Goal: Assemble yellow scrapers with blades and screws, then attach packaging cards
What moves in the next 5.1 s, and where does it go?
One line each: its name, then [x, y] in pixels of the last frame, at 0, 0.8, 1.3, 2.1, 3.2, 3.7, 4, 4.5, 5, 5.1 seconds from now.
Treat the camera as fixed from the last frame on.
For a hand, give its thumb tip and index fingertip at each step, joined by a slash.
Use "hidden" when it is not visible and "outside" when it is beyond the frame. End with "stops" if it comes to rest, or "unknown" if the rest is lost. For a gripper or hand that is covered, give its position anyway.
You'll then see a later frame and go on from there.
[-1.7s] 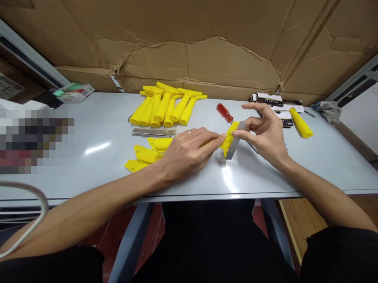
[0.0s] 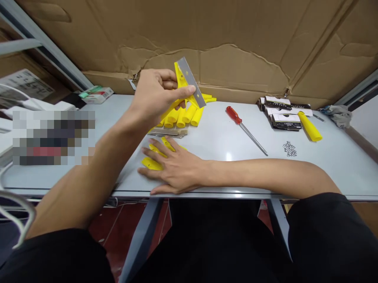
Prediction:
yellow scraper handle: [174, 101] [183, 107] [178, 105] [205, 131] [212, 134] [210, 133] [209, 134] [206, 131] [204, 132] [198, 128]
metal scraper blade: [192, 82] [199, 92] [193, 90] [225, 126] [234, 128] [235, 129] [234, 128] [233, 123] [233, 126] [237, 131]
yellow clamp plate: [168, 145] [170, 141] [172, 141] [247, 117] [232, 131] [230, 129] [229, 128] [228, 124] [228, 126] [232, 130]
left hand: [203, 88]/[191, 87] [203, 99]/[196, 96] [203, 96]/[191, 93] [227, 132]/[216, 129] [227, 137]/[220, 140] [229, 136]/[222, 141] [229, 135]/[223, 139] [227, 132]/[222, 116] [222, 132]/[219, 123] [221, 133]/[223, 130]
right hand: [149, 193]/[141, 169] [176, 156]/[176, 158] [187, 146]/[188, 149] [248, 122]/[242, 108] [229, 137]/[231, 132] [232, 133]/[231, 127] [235, 133]/[228, 132] [290, 131]/[290, 129] [291, 131]/[291, 130] [287, 132]/[287, 130]

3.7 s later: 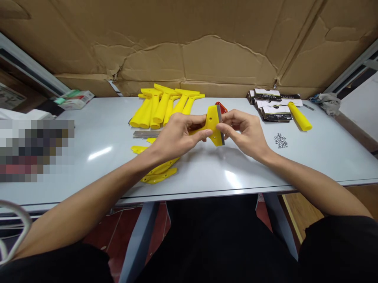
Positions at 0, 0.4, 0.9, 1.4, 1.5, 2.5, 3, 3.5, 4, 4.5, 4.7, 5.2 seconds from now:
yellow scraper handle: [195, 131] [193, 132] [190, 130] [189, 130] [181, 127] [176, 136] [178, 140] [173, 124] [177, 126] [181, 137] [168, 123] [195, 155]
metal scraper blade: [221, 125] [220, 123] [218, 119] [219, 122] [223, 127] [228, 143] [228, 148] [223, 131] [217, 120] [206, 98] [186, 77] [213, 111]
yellow clamp plate: [214, 126] [213, 124] [212, 120] [212, 122] [216, 125] [222, 143] [223, 146] [217, 132] [210, 121] [200, 104] [182, 84] [212, 120]
small metal screw: hidden hidden hidden hidden hidden [222, 131] [221, 137] [213, 127] [203, 115] [190, 100] [173, 83] [201, 115]
small metal screw: hidden hidden hidden hidden hidden hidden hidden hidden hidden hidden [252, 109] [231, 127]
left hand: [215, 132]/[209, 138] [215, 132]/[210, 136] [213, 129]/[206, 112] [209, 129]/[204, 119] [207, 130]/[208, 127] [212, 154]/[214, 157] [216, 159]/[222, 164] [201, 132]/[208, 136] [201, 126]/[208, 124] [208, 117]/[198, 105] [195, 99]/[179, 89] [220, 127]/[209, 121]
right hand: [217, 129]/[218, 122] [219, 129]/[215, 128] [280, 123]/[281, 120] [282, 123]/[282, 122] [278, 123]/[278, 122] [224, 134]/[222, 132] [222, 141]/[225, 130] [257, 110]/[257, 112] [278, 136]/[276, 133] [266, 130]/[267, 129] [254, 113]/[253, 113] [231, 136]/[230, 127]

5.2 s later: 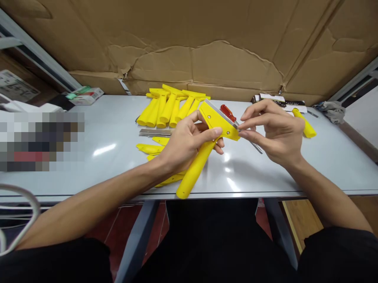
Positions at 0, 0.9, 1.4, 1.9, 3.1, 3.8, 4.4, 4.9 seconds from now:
yellow scraper handle: [201, 156] [203, 158] [202, 159] [201, 158] [192, 141] [187, 146] stops
metal scraper blade: [221, 114] [219, 116] [220, 116] [222, 117] [232, 151] [224, 161] stops
yellow clamp plate: [219, 122] [216, 124] [218, 124] [218, 124] [225, 150] [218, 160] stops
red-handled screwdriver: [239, 127] [239, 127] [239, 127] [239, 127] [241, 128] [266, 95] [260, 98] [261, 98]
small metal screw: [209, 117] [209, 120] [209, 121] [210, 120] hidden [218, 147] stops
small metal screw: [238, 130] [229, 134] [229, 136] [228, 137] [225, 157] [215, 167] stops
left hand: [227, 129]/[216, 123] [229, 133]/[214, 129] [232, 133]/[219, 129] [232, 132]/[219, 128] [222, 148]/[219, 148] [214, 159]/[214, 168] [213, 155]/[214, 157] [215, 152]/[215, 156]
right hand: [238, 139]/[237, 130] [231, 140]/[228, 134] [229, 145]/[229, 135] [230, 145]/[231, 130] [229, 119]/[230, 105] [277, 70]/[298, 52] [268, 73]/[291, 60] [270, 71]/[293, 61]

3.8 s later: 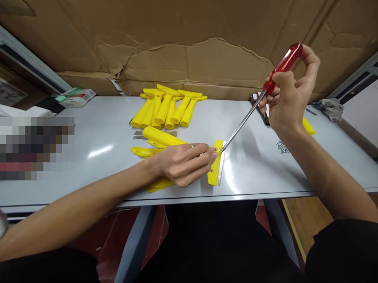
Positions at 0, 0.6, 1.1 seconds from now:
left hand: [211, 162]/[212, 171] [210, 158]/[211, 160] [212, 155]/[212, 158]
right hand: [275, 68]/[296, 49] [265, 71]/[290, 57] [268, 69]/[291, 58]

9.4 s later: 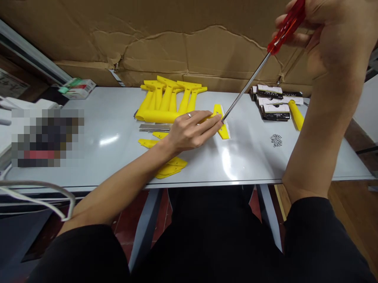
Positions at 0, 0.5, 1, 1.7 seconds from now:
left hand: [214, 123]/[221, 126] [215, 122]/[226, 122] [210, 121]/[230, 120] [208, 120]/[229, 118]

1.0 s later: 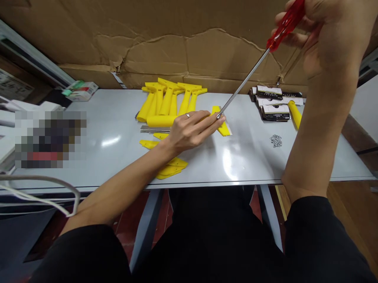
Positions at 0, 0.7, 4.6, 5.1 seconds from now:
yellow scraper handle: [186, 122] [186, 121] [182, 118] [178, 121]
red-handled screwdriver: [266, 52] [266, 51] hidden [267, 42]
left hand: [209, 122]/[229, 121] [207, 121]/[228, 118] [208, 122]/[217, 126] [213, 126]/[214, 130]

